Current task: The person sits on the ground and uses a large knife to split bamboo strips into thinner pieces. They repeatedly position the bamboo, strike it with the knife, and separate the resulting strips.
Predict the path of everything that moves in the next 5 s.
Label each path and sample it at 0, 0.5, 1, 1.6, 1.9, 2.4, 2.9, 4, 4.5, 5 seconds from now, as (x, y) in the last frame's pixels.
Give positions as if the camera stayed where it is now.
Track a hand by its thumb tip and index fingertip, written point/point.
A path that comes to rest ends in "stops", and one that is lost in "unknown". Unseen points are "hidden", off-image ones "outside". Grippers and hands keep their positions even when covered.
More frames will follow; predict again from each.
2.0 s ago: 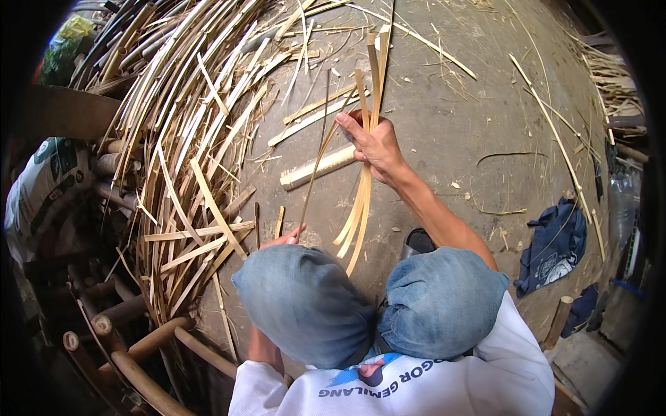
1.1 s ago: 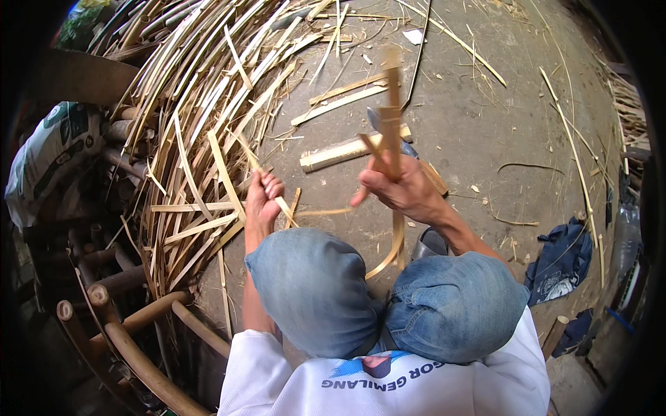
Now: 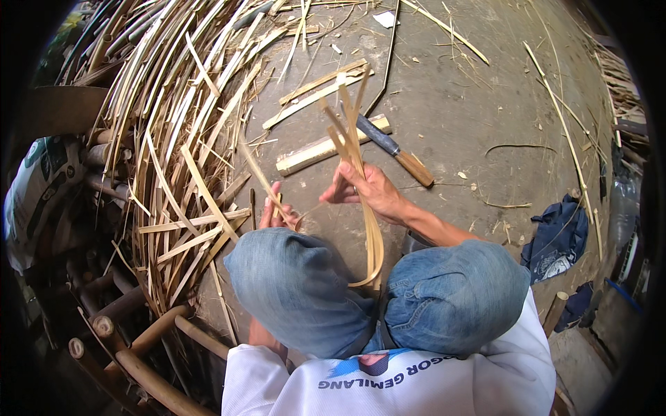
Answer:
bundle of thin bamboo strips: (359, 177) (367, 176) (422, 166) (389, 122) (344, 103) (222, 115) (215, 150) (361, 62) (381, 89) (381, 89)
large knife with wooden handle: (393, 149) (393, 149) (393, 149) (393, 149) (393, 149) (393, 149) (393, 149) (393, 149) (393, 149) (377, 141)
short thin bamboo strip: (273, 196) (272, 189) (252, 207) (318, 157) (287, 167) (234, 149) (201, 186) (269, 148) (266, 155) (303, 203)
left hand: (268, 200)/(275, 189) (282, 209)/(282, 195) (267, 217)/(268, 205) (304, 185)/(311, 175) (269, 162)/(299, 152) (217, 118)/(239, 112) (201, 192)/(203, 196) (283, 175)/(287, 171) (275, 163)/(273, 154) (337, 188)/(333, 185)
right hand: (345, 164)/(336, 184) (356, 162)/(350, 183) (428, 130)/(416, 141) (371, 75)/(367, 79) (308, 60)/(319, 65) (217, 72)/(231, 83) (230, 102)/(260, 113) (370, 82)/(374, 54) (314, 188)/(313, 190) (367, 170)/(356, 150)

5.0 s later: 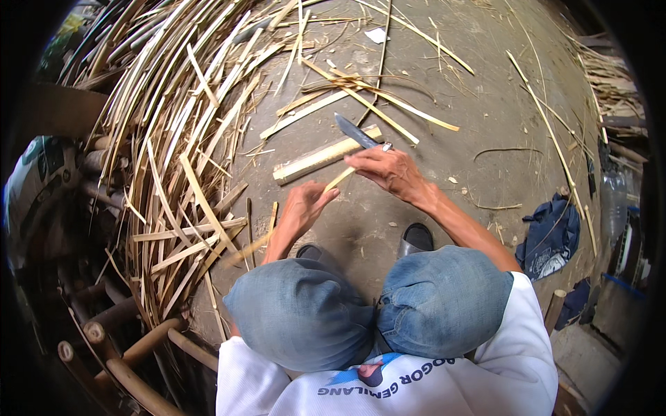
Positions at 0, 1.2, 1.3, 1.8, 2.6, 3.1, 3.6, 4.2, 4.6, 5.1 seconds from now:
large knife with wooden handle: (373, 147) (362, 159) (363, 161) (348, 164) (345, 166) (343, 163) (339, 172) (337, 168) (327, 165) (340, 167)
short thin bamboo strip: (302, 208) (297, 184) (291, 184) (285, 188) (285, 193) (287, 193) (287, 198) (292, 199) (293, 200) (298, 204)
left hand: (335, 193)/(330, 192) (326, 162)/(326, 176) (322, 160)/(320, 177) (321, 161)/(316, 180) (323, 166)/(317, 186) (325, 168)/(320, 187) (323, 172)/(320, 191) (325, 167)/(324, 186) (319, 165)/(327, 182) (324, 158)/(329, 179)
right hand: (363, 175)/(353, 155) (352, 179)/(342, 183) (360, 167)/(340, 180) (365, 152)/(338, 192) (361, 159)/(361, 204) (359, 163)/(333, 187) (356, 163)/(328, 181) (346, 167)/(327, 181) (339, 178)/(331, 147) (351, 158)/(333, 187)

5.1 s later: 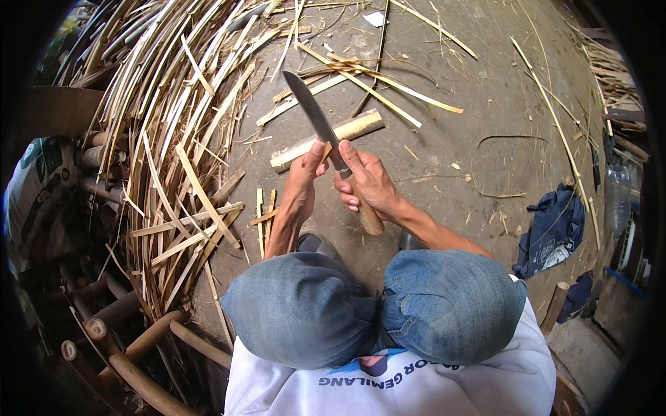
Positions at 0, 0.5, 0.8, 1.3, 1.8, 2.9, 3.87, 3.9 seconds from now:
large knife with wooden handle: (335, 153) (344, 153) (350, 153) (353, 155) (372, 143) (375, 149) stops
short thin bamboo strip: (293, 192) (299, 191) (303, 192) (308, 184) (302, 185) (301, 193) (309, 176) (310, 176)
left hand: (319, 144)/(325, 166) (317, 154)/(331, 155) (327, 167)/(331, 161) (325, 150)/(327, 154) (296, 142)/(308, 144) (252, 170)/(258, 170) (291, 165)/(312, 159) (291, 166)/(309, 158)
right hand: (347, 143)/(329, 174) (353, 140)/(339, 167) (359, 139)/(341, 155) (359, 135)/(342, 158) (361, 140)/(372, 121) (333, 141)/(317, 156) (321, 154)/(308, 159) (323, 155)/(309, 160)

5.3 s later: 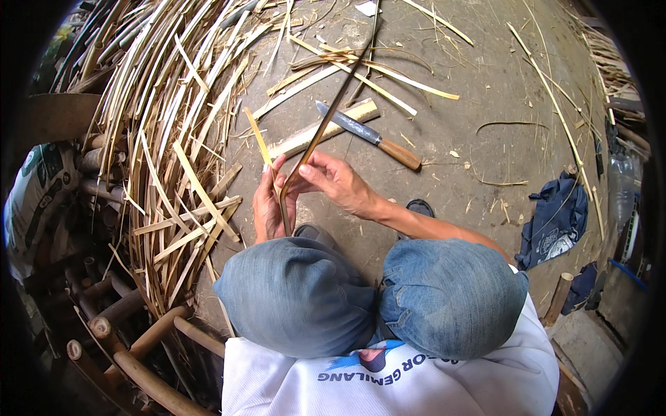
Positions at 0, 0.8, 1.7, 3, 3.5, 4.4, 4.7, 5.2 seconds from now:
bundle of thin bamboo strips: (374, 71) (374, 71) (374, 71) (394, 76) (340, 136) (470, 95) stops
large knife with wooden handle: (369, 135) (369, 135) (369, 135) (369, 135) (369, 135) (366, 139) (371, 138) (407, 121)
short thin bamboo strip: (281, 189) (262, 194) (219, 184) (241, 158) (336, 162) hidden hidden hidden
long bamboo strip: (374, 36) (374, 36) (374, 36) (374, 36) (374, 36) (370, 13) (349, 30) (324, 91)
left hand: (266, 167)/(282, 158) (263, 189)/(270, 174) (255, 230)/(256, 218) (264, 201)/(261, 191) (336, 165)/(341, 162) (357, 94)/(349, 90) (323, 122)/(328, 124) (269, 287)/(267, 285)
right hand: (302, 169)/(294, 175) (314, 173)/(304, 185) (417, 99)/(405, 99) (392, 77)/(390, 77) (331, 138)/(332, 147) (395, 163)/(399, 142) (392, 160)/(396, 144) (408, 147)/(412, 150)

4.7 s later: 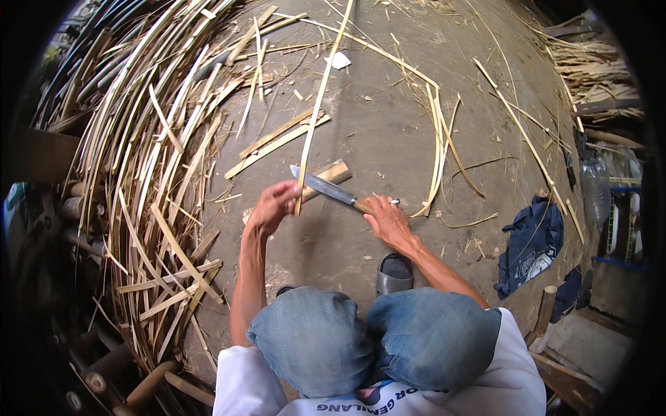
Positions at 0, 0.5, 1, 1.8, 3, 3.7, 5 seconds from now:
large knife with wooden handle: (344, 197) (379, 178) (332, 193) (306, 193) (319, 196) (337, 210) (368, 199)
long bamboo strip: (321, 96) (293, 156) (278, 160) (290, 159) (299, 159) (305, 151) (300, 168)
left hand: (298, 188)/(303, 188) (257, 342)/(254, 340) (272, 248)/(264, 247) (293, 227)/(291, 231) (292, 227)/(291, 229) (293, 226)/(291, 229) (270, 294)/(261, 293)
right hand: (367, 217)/(369, 201) (381, 204)/(385, 205) (342, 219)/(345, 213) (318, 222)/(325, 215) (328, 227)/(338, 226) (339, 232)/(347, 230) (371, 225)/(376, 232)

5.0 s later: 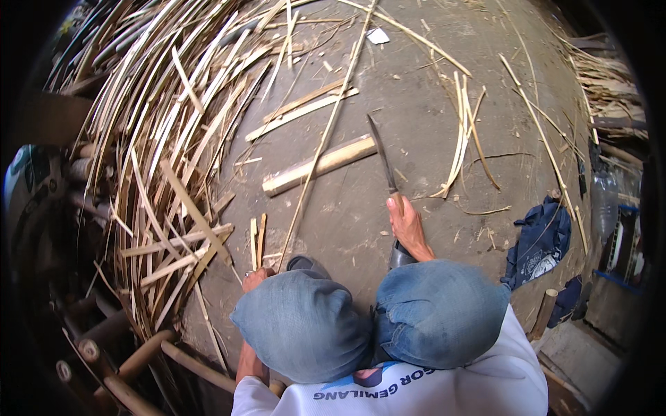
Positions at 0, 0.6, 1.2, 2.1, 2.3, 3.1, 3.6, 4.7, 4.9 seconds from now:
large knife with wooden handle: (388, 175) (346, 179) (340, 159) (334, 165) (364, 157) (347, 162) (347, 185) (343, 159) (314, 180)
long bamboo strip: (328, 133) (330, 122) (325, 125) (332, 124) (332, 120) (334, 121) (354, 88) stops
left hand: (279, 264)/(270, 264) (298, 233)/(296, 235) (301, 227)/(298, 231) (303, 228)/(300, 230) (302, 227)/(299, 229) (302, 228)/(299, 228) (303, 228)/(301, 230) (283, 222)/(283, 229) (290, 227)/(279, 222)
right hand: (390, 201)/(393, 209) (354, 203)/(363, 205) (344, 196)/(351, 190) (345, 191)/(354, 197) (349, 190)/(355, 188) (352, 193)/(360, 201) (359, 199)/(371, 207) (350, 188)/(360, 184) (326, 201)/(333, 184)

